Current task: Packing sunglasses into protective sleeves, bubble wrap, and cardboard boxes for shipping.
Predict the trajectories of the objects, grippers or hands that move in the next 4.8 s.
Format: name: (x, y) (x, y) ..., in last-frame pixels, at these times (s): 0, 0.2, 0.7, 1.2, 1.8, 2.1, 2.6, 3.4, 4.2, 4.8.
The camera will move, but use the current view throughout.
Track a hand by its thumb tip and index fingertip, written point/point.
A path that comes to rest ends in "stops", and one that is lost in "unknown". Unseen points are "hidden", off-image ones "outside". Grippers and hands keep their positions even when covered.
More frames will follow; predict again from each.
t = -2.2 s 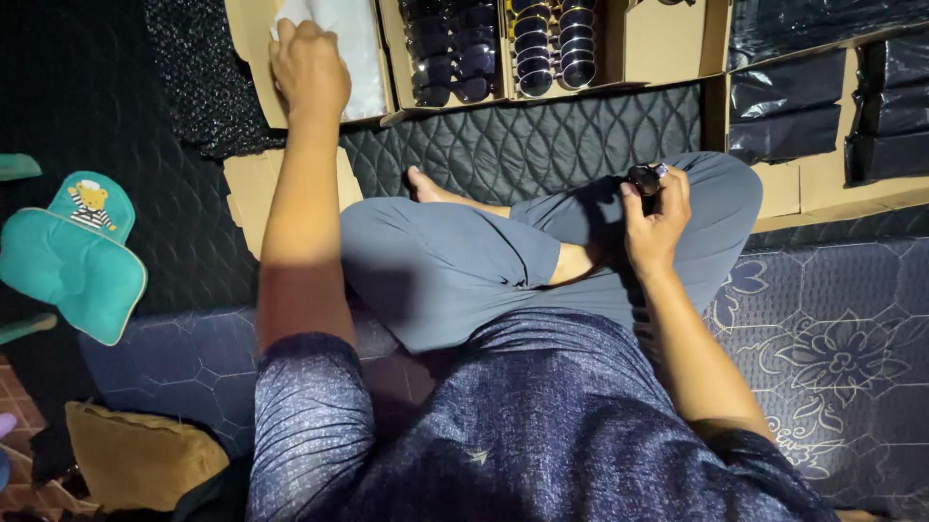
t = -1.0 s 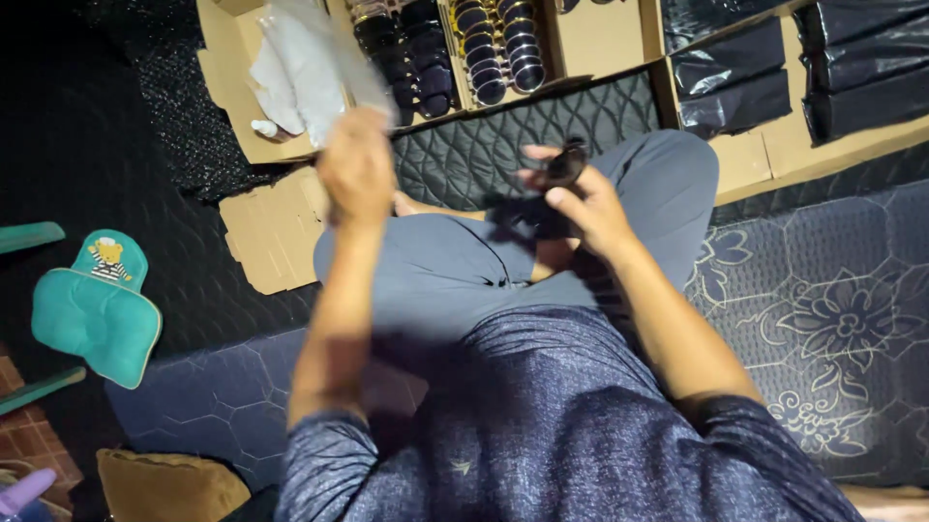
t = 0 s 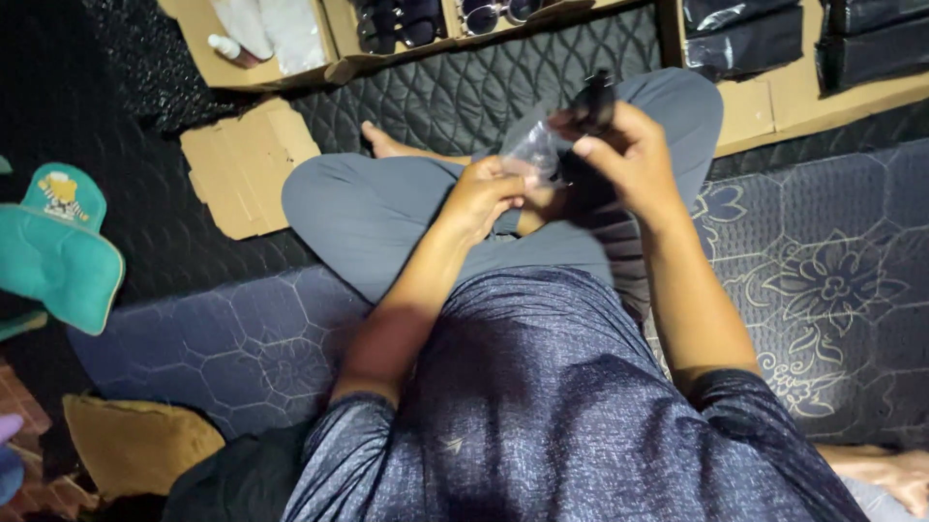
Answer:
dark sunglasses: (592, 104) (633, 94) (549, 157) (557, 142) (529, 141) (526, 130) (521, 119) (516, 139) (561, 196) (562, 215)
clear plastic zip sleeve: (531, 149) (497, 135) (479, 131) (467, 138) (487, 119) (479, 111) (510, 118) (523, 136) (562, 193) (564, 204)
left hand: (535, 180)/(531, 169) (511, 149)/(499, 141) (495, 115)/(489, 128) (509, 123)/(501, 132) (508, 126)/(511, 119) (536, 127)/(537, 125) (564, 143)/(561, 144) (536, 154)/(535, 112) (542, 194)/(545, 157) (571, 163)/(568, 164)
right hand: (575, 138)/(575, 115) (606, 122)/(628, 110) (558, 165)/(573, 146) (565, 147)/(578, 138) (574, 160)/(586, 142) (562, 159)/(582, 146) (561, 161)/(582, 144) (569, 161)/(579, 143) (599, 176)/(599, 164) (603, 156)/(608, 146)

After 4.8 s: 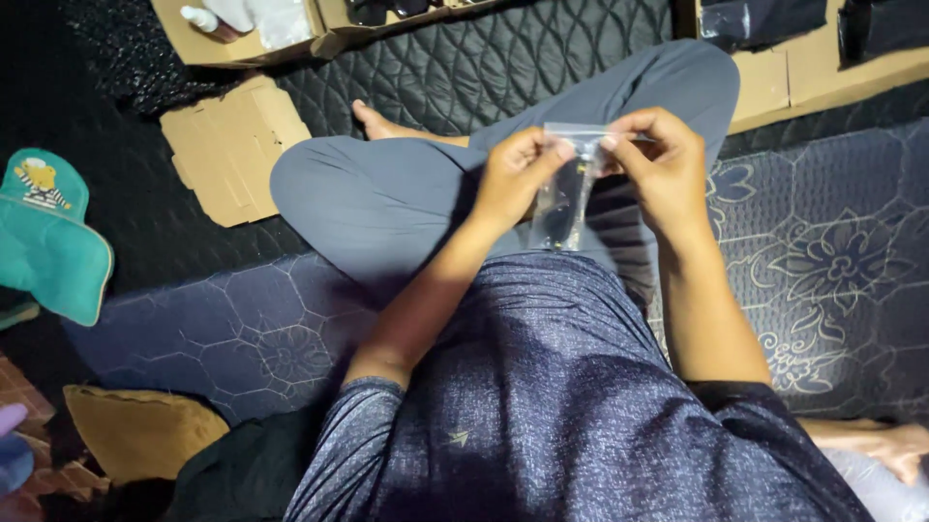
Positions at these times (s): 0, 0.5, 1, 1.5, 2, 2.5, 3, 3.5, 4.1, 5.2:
dark sunglasses: (563, 200) (553, 186) (550, 200) (553, 197) (552, 198) (559, 182) (563, 189) (556, 192) (550, 187) (545, 149)
clear plastic zip sleeve: (565, 188) (556, 179) (552, 191) (553, 191) (552, 193) (561, 172) (567, 178) (557, 181) (548, 172) (543, 134)
left hand: (572, 145)/(569, 146) (551, 136)/(556, 134) (564, 150)/(563, 139) (550, 151)/(548, 144) (549, 151)/(552, 143) (554, 150)/(555, 153) (534, 131)/(541, 131) (532, 135)/(536, 130) (470, 119)/(484, 110) unknown
right hand: (607, 137)/(613, 126) (586, 137)/(592, 125) (570, 147)/(579, 148) (572, 148)/(582, 148) (568, 151)/(573, 149) (581, 149)/(585, 153) (610, 125)/(596, 115) (579, 134)/(582, 135) (550, 158)/(560, 129) (550, 112)/(563, 91)

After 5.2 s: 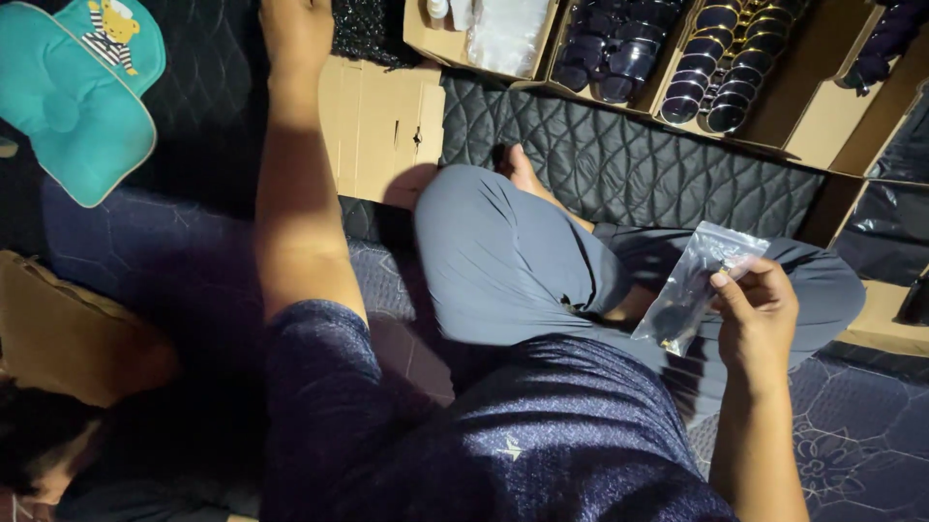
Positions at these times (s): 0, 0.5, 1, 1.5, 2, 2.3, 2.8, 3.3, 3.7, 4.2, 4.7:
dark sunglasses: (692, 302) (694, 304) (718, 322) (673, 322) (560, 288) (514, 284) (499, 298) (508, 302) (515, 298) (525, 303) hidden
clear plastic zip sleeve: (698, 289) (704, 293) (728, 308) (686, 314) (570, 285) (519, 284) (504, 298) (514, 302) (515, 296) (524, 299) hidden
black bubble wrap sheet: hidden hidden (417, 78) (539, 236) (543, 252) (543, 252) (531, 261) (553, 270) stops
right hand: (717, 276)/(738, 266) (725, 283)/(746, 277) (751, 298)/(773, 300) (720, 315)/(752, 304) (608, 289)/(611, 256) (553, 294)/(558, 288) (535, 318)/(559, 290) (533, 332)/(544, 308) (532, 345)/(544, 312) (547, 324)/(547, 313) (560, 306)/(551, 299)

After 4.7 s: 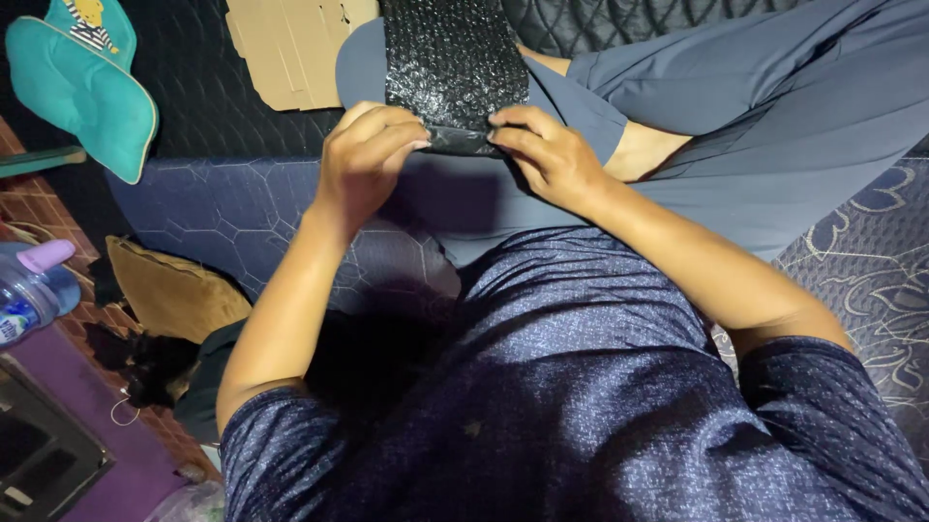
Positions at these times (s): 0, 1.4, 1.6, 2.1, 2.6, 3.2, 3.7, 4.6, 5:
left hand: (420, 131)/(425, 138) (401, 132)/(403, 114) (395, 129)/(400, 115) (404, 101)/(391, 114) (409, 116)/(396, 105) (392, 127)/(384, 111) (392, 110)/(382, 107) (399, 99)/(381, 88) (397, 87)/(369, 36)
right hand: (506, 143)/(491, 136) (498, 141)/(492, 122) (498, 136)/(502, 120) (490, 140)/(497, 98) (494, 136)/(490, 117) (502, 121)/(492, 111) (488, 137)/(486, 109) (507, 99)/(511, 92) (503, 91)/(496, 58)

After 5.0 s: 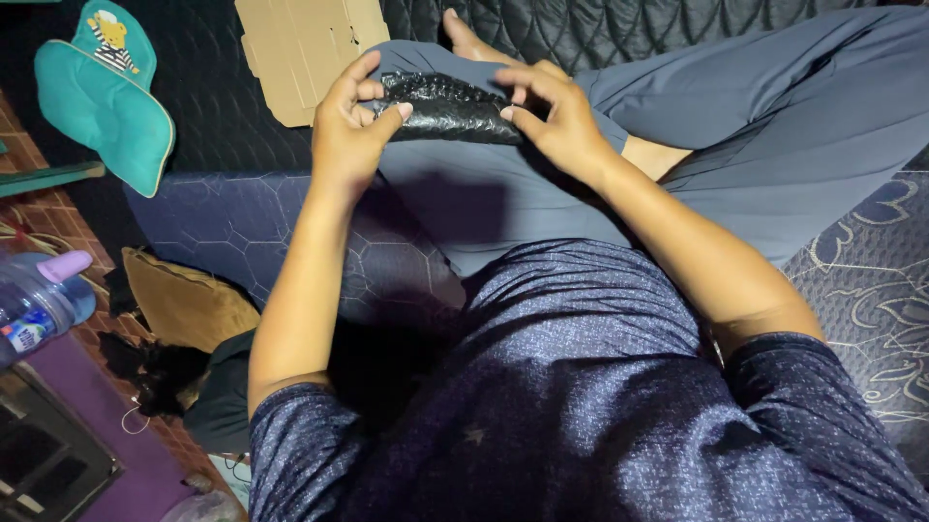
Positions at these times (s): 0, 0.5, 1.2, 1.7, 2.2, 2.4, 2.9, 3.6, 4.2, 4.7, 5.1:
black bubble wrap sheet: (451, 110) (491, 83) outside outside outside stops
foldable cardboard mailer box: (309, 55) (309, 55) (309, 55) (309, 55) (309, 55) (309, 55) (315, 52) (299, 42) (234, 61) (762, 70) (784, 87)
left hand: (404, 106)/(378, 58) (427, 60)/(434, 67) outside outside (342, 112)/(296, 48) (354, 118)/(333, 77) (344, 121)/(332, 81) (310, 127)/(302, 116) (108, 92)/(80, 98) outside (642, 138)/(644, 98)
right hand: (506, 108)/(499, 78) (533, 92)/(538, 58) outside outside outside outside outside outside outside (797, 144)/(836, 110) (810, 157)/(858, 144)

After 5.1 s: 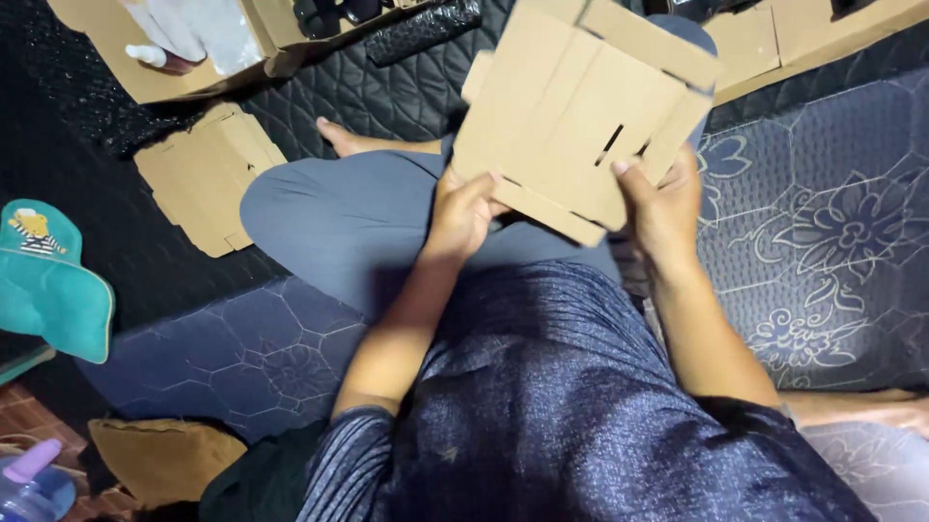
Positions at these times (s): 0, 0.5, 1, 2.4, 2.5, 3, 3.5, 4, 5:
foldable cardboard mailer box: (581, 113) (574, 118) (528, 91) (556, 160) (558, 162) (548, 162) (516, 169) (514, 171) (500, 209)
left hand: (500, 181)/(491, 149) (518, 200)/(520, 175) (511, 181)/(501, 149) (503, 181)/(487, 138) (503, 183)/(478, 135) (483, 189)/(469, 142) (417, 156)/(442, 152) (437, 158)/(427, 125) (445, 169)/(434, 166)
right hand: (620, 158)/(651, 137) (533, 184)/(547, 112) (630, 156)/(692, 121) (566, 155)/(604, 84) (569, 152)/(616, 85) (641, 114)/(675, 64) (604, 98)/(597, 101) (569, 121)/(576, 88) (543, 139)/(523, 132)

